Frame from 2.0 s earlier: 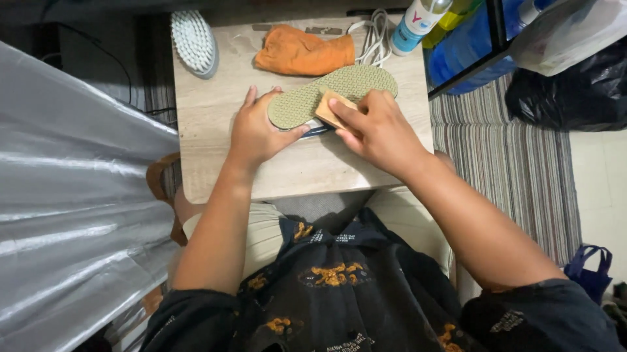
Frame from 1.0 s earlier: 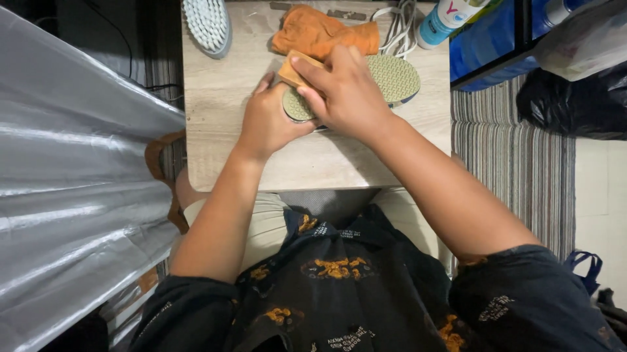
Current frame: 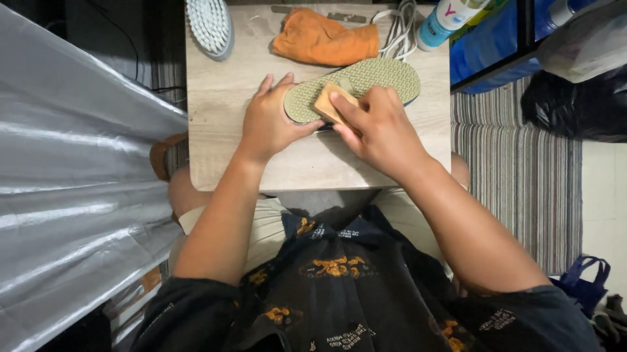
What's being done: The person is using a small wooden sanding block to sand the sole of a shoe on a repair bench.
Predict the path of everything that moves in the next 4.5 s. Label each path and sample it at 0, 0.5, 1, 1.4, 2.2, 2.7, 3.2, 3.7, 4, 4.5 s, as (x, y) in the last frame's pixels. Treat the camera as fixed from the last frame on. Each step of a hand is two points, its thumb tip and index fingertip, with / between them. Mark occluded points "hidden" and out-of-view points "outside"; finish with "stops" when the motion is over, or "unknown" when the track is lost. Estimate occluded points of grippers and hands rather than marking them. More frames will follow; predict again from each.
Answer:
sneaker with beige sole: (351, 88) (352, 85) (366, 81) (361, 81) (350, 84) (351, 85) (367, 84) (368, 84) (368, 83) (353, 85)
small wooden block brush: (335, 104) (340, 110) (304, 85) (274, 58) (326, 105) (350, 108) (298, 77) (279, 47) (291, 83) (327, 125)
left hand: (320, 126)/(298, 88) (316, 125)/(295, 87) (319, 115)/(295, 81) (315, 121)/(289, 87) (313, 127)/(298, 86) (319, 130)/(300, 85) (317, 125)/(297, 78) (316, 121)/(295, 73) (313, 113)/(307, 75) (316, 121)/(300, 84)
right hand: (338, 129)/(334, 101) (341, 135)/(338, 106) (301, 107)/(298, 79) (271, 80)/(269, 55) (326, 129)/(324, 100) (348, 130)/(349, 101) (297, 100)/(295, 73) (281, 70)/(278, 38) (291, 103)/(288, 73) (330, 145)/(328, 115)

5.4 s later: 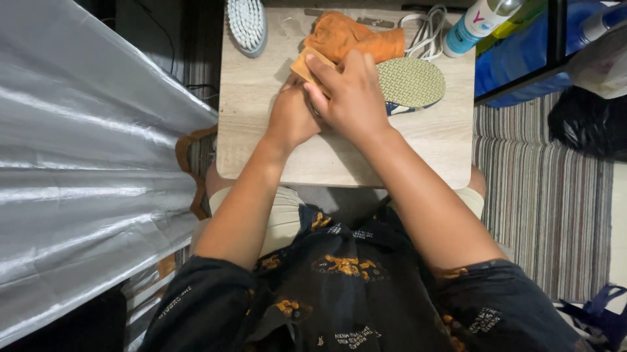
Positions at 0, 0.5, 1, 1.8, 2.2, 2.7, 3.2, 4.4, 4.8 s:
sneaker with beige sole: (388, 86) (395, 85) (380, 85) (395, 97) (386, 94) (344, 95) (347, 96) (369, 94) (368, 96)
small wooden block brush: (312, 68) (318, 61) (364, 101) (335, 103) (311, 84) (371, 104) (438, 114) (342, 112) (340, 111)
left hand: (330, 109)/(332, 87) (340, 114)/(329, 77) (338, 126)/(324, 84) (339, 125)/(332, 92) (332, 124)/(330, 87) (308, 130)/(298, 89) (311, 130)/(295, 90) (321, 133)/(313, 93) (324, 133)/(312, 93)
right hand: (307, 86)/(310, 57) (315, 80)/(318, 50) (362, 124)/(363, 97) (333, 124)/(334, 98) (309, 104)/(311, 75) (368, 124)/(371, 95) (436, 121)/(450, 98) (339, 133)/(345, 104) (336, 132)/(341, 106)

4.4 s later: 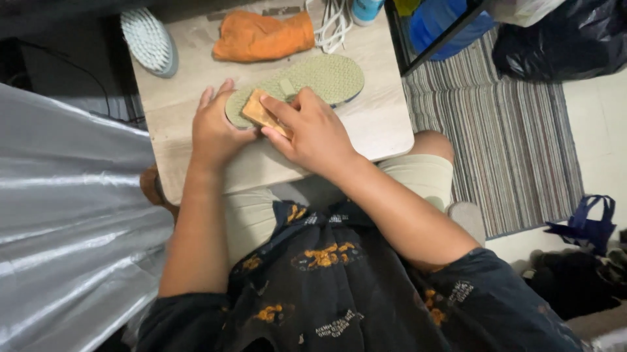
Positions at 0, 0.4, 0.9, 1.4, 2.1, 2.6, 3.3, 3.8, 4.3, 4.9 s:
small wooden block brush: (264, 111) (261, 111) (232, 96) (227, 87) (290, 122) (247, 97) (222, 69) (284, 112) (254, 106) (205, 61)
left hand: (261, 134)/(241, 97) (263, 134)/(240, 98) (260, 122)/(244, 95) (247, 112)/(250, 87) (264, 137)/(242, 98) (266, 127)/(243, 96) (259, 123)/(244, 98) (266, 135)/(243, 98) (258, 127)/(239, 99) (259, 127)/(238, 86)
right hand: (268, 132)/(263, 102) (264, 132)/(261, 105) (231, 115)/(233, 90) (224, 106)/(226, 73) (291, 141)/(290, 112) (246, 114)/(247, 86) (223, 93)/(225, 62) (285, 132)/(289, 103) (256, 124)/(256, 96) (207, 82)/(208, 51)

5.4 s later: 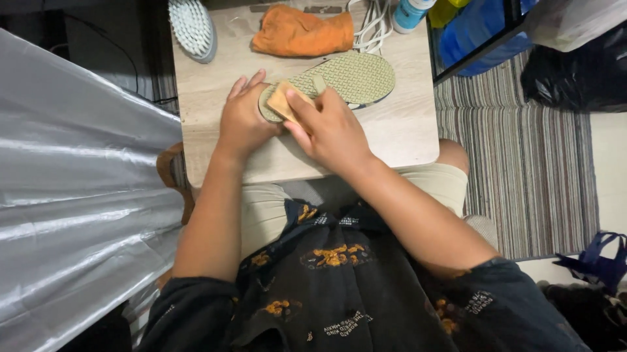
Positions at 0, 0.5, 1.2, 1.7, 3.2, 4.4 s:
small wooden block brush: (287, 103) (313, 126) (239, 61) (254, 84) (239, 38) (300, 129)
left hand: (289, 126)/(273, 90) (292, 129)/(274, 91) (285, 111)/(278, 94) (278, 107)/(282, 89) (289, 121)/(265, 67) (291, 116)/(274, 83)
right hand: (290, 125)/(288, 96) (312, 145)/(316, 118) (234, 80)/(240, 47) (256, 110)/(261, 75) (237, 56)/(243, 23) (300, 149)/(305, 118)

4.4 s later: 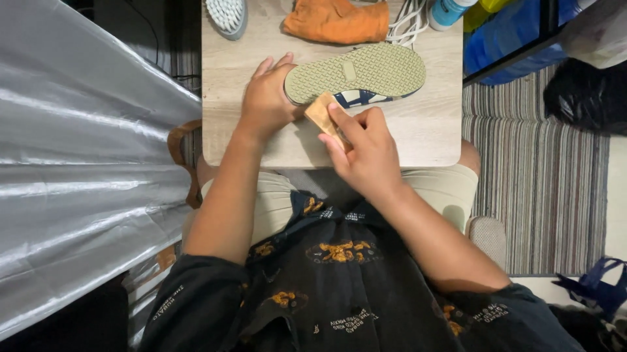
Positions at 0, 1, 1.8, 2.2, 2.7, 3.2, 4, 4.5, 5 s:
sneaker with beige sole: (356, 75) (357, 75) (356, 73) (358, 70) (337, 75) (390, 70) (358, 74) (355, 71) (389, 68)
small wooden block brush: (326, 117) (268, 63) (372, 99) (383, 87) (349, 41) (315, 37) (396, 100) (348, 72) (311, 25)
left hand: (315, 104)/(302, 68) (298, 89)/(293, 59) (319, 110)/(302, 52) (334, 112)/(307, 50) (327, 108)/(310, 63) (325, 103)/(306, 64) (329, 103)/(309, 63) (327, 105)/(308, 63) (323, 104)/(302, 64)
right hand: (323, 137)/(332, 106) (266, 85)/(276, 54) (366, 121)/(381, 94) (378, 105)/(391, 78) (344, 53)/(355, 35) (313, 55)/(323, 28) (390, 119)/(405, 93) (343, 91)/(353, 67) (309, 45)/(319, 17)

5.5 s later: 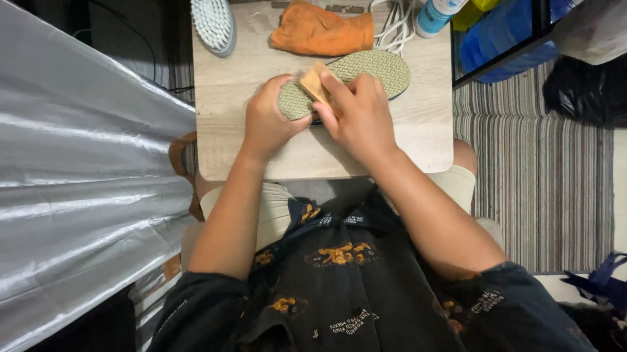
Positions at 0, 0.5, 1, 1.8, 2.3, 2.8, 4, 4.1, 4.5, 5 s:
sneaker with beige sole: (345, 76) (344, 84) (363, 72) (368, 72) (343, 81) (366, 74) (341, 77) (340, 79) (342, 78) (350, 76)
small wooden block brush: (317, 85) (353, 119) (306, 79) (303, 75) (339, 113) (290, 66) (334, 121) (336, 122) (304, 115) (265, 61)
left hand: (311, 115)/(292, 78) (315, 117)/(294, 76) (308, 103)/(293, 77) (309, 108)/(291, 78) (312, 115)/(290, 74) (305, 104)/(288, 86) (316, 109)/(286, 69) (315, 111)/(287, 71) (308, 114)/(288, 74) (296, 99)/(283, 73)
right hand: (316, 106)/(324, 77) (348, 136)/(358, 110) (303, 95)/(312, 69) (300, 99)/(311, 71) (334, 132)/(344, 104) (286, 81)/(295, 55) (332, 137)/(339, 112) (334, 139)/(341, 113) (305, 132)/(307, 107) (259, 81)/(269, 55)

